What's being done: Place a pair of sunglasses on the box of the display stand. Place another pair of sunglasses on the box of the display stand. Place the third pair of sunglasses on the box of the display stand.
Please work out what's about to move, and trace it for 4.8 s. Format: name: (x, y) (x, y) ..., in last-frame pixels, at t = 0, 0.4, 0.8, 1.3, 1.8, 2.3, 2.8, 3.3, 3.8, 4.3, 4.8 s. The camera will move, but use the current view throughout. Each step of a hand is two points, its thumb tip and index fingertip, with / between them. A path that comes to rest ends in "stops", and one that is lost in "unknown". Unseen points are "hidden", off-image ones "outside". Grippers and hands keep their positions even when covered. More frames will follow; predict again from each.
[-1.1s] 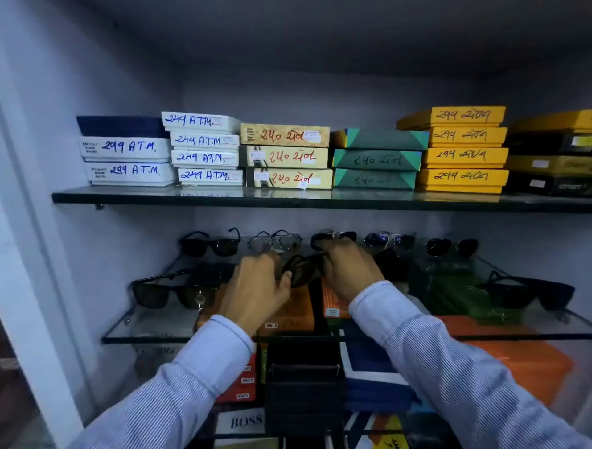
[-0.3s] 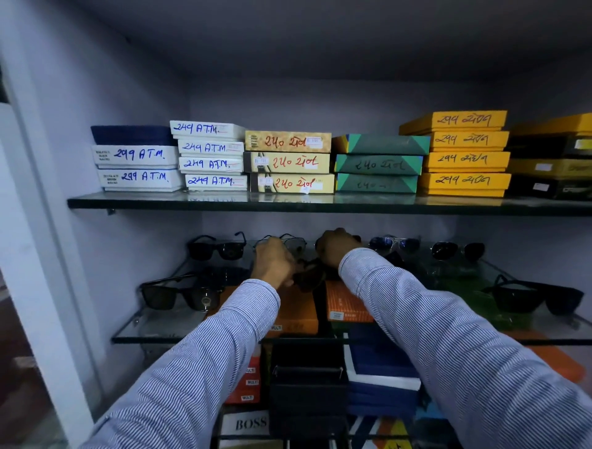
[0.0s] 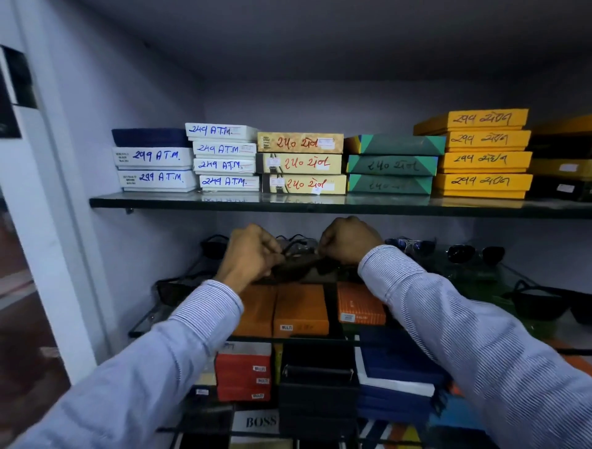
brown-tinted sunglasses: (301, 268) (280, 278) (290, 293) (292, 298) stops
dark-framed brown-lens sunglasses: hidden hidden hidden (358, 273) (365, 268) (373, 269) (373, 284) (370, 297) (369, 302) stops
left hand: (281, 259)/(279, 255) (241, 262)/(245, 260) (256, 272)/(254, 266) (274, 270)/(271, 261) (348, 261)/(347, 256) (357, 264)/(353, 252) (352, 263)/(345, 264) (350, 287)/(340, 269) (356, 276)/(341, 264) (382, 259)/(373, 254) (411, 255)/(404, 256)
right hand: (319, 249)/(320, 250) (308, 259)/(316, 254) (320, 275)/(330, 269) (367, 248)/(373, 255) (385, 270)/(379, 262) (384, 254)/(379, 245) (398, 266)/(396, 257) (398, 280)/(398, 275) (418, 255)/(431, 257) (417, 270)/(421, 265) (451, 271)/(453, 262)

